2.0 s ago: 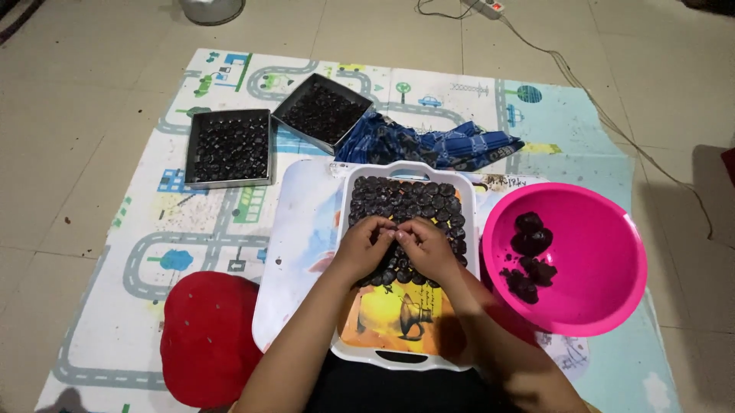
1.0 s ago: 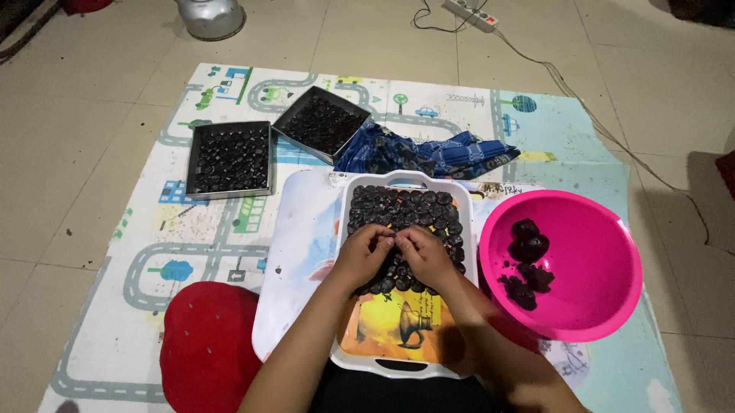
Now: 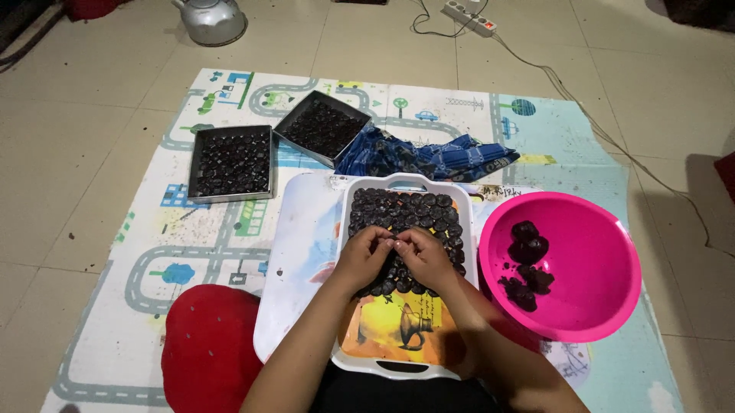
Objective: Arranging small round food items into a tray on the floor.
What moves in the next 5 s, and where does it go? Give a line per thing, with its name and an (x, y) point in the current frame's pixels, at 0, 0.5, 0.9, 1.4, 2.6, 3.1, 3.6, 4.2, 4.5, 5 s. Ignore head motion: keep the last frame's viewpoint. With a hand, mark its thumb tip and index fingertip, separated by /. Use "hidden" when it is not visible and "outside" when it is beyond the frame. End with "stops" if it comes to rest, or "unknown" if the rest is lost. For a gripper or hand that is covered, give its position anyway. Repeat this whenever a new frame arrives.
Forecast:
right hand: (396, 245)/(396, 243) (397, 245)/(397, 242) (398, 244)/(397, 242) (404, 239)/(399, 241) (405, 240)/(400, 238) (403, 239)/(401, 234) (405, 243)/(403, 237) (408, 240)/(405, 233) (407, 241)/(403, 232) (403, 242)/(403, 225)

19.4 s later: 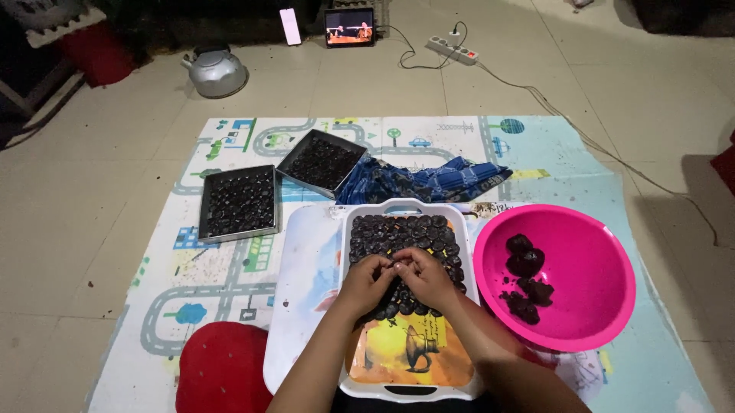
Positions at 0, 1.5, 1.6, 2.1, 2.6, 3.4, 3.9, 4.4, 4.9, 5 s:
small dark dough piece: (395, 264) (394, 258) (394, 258) (394, 258) (393, 258) (399, 246) (407, 227) (417, 201) stops
white plastic tray with orange print: (409, 298) (409, 298) (409, 298) (409, 298) (409, 298) (409, 298) (402, 285) (401, 292) (394, 292) (395, 293)
left hand: (392, 270)/(390, 269) (393, 267)/(391, 265) (393, 267)/(391, 263) (392, 267)/(391, 262) (388, 266)/(391, 260) (379, 260)/(376, 248) (408, 280)/(394, 244) (406, 293)/(392, 252) stops
right hand: (399, 265)/(396, 258) (402, 263)/(399, 251) (403, 265)/(398, 251) (405, 263)/(399, 251) (404, 262)/(398, 249) (408, 263)/(405, 249) (430, 344)/(438, 293) (454, 336)/(451, 322) (439, 341)/(436, 311) (435, 337)/(427, 308)

